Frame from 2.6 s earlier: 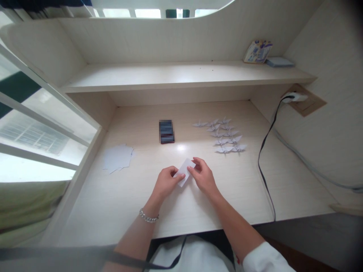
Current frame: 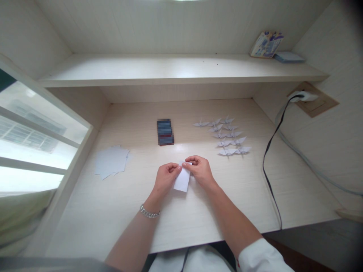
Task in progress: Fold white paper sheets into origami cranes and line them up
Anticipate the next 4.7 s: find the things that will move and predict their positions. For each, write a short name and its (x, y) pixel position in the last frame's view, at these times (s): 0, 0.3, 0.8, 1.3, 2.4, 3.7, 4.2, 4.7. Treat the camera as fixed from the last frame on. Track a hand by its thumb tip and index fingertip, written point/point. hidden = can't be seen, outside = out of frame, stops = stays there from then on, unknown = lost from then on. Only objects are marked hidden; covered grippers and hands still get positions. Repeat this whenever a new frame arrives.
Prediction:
folded white paper sheet: (183, 178) (184, 177) (184, 175) (185, 172) (185, 168) (180, 168) (184, 171) (183, 178)
right hand: (184, 165)/(186, 161) (185, 163)/(189, 160) (187, 161)/(187, 164) (185, 165)/(187, 167) (187, 161)/(189, 165) (183, 170)/(185, 174) (187, 168)/(186, 170) (187, 173)/(185, 175)

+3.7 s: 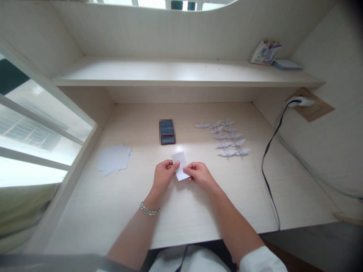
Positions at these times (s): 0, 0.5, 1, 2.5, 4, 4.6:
folded white paper sheet: (181, 166) (185, 169) (184, 176) (182, 176) (179, 176) (176, 177)
right hand: (184, 168)/(185, 173) (188, 167)/(187, 169) (187, 171)/(185, 173) (196, 171)/(195, 173) (187, 172)/(185, 171) (188, 172)/(184, 167)

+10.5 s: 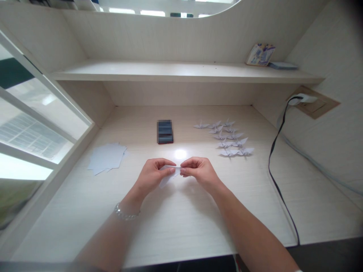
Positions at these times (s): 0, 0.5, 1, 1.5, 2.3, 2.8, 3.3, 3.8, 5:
left hand: (175, 169)/(176, 167) (176, 169)/(176, 167) (177, 171)/(177, 168) (179, 173)/(177, 167) (176, 166)/(178, 171) (171, 162)/(171, 166) (173, 164)/(173, 167) (176, 168)/(177, 172) (177, 169)/(178, 173)
right hand: (182, 170)/(182, 166) (182, 167)/(180, 167) (180, 169)/(178, 170) (179, 170)/(179, 174) (181, 168)/(181, 173) (188, 159)/(186, 162) (187, 159)/(185, 167) (182, 168)/(182, 172) (181, 171)/(180, 175)

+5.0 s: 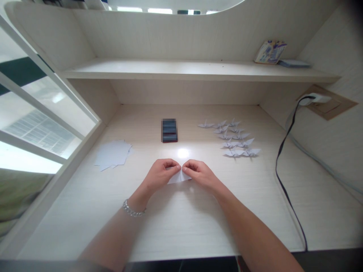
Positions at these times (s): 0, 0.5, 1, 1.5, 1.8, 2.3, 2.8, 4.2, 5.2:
folded white paper sheet: (179, 176) (176, 171) (173, 163) (175, 163) (177, 176) (182, 180) (181, 172) stops
left hand: (181, 168)/(182, 172) (176, 161)/(176, 166) (170, 157)/(170, 159) (173, 157)/(173, 159) (179, 165)/(179, 169) (176, 171)/(178, 175) (181, 165)/(181, 164) (177, 167)/(179, 166) (178, 167)/(180, 165)
right hand: (185, 170)/(184, 174) (192, 173)/(191, 175) (194, 160)/(191, 163) (192, 159)/(190, 162) (187, 164)/(188, 167) (192, 164)/(193, 167) (187, 166)/(187, 160) (187, 168)/(181, 168) (185, 168)/(181, 168)

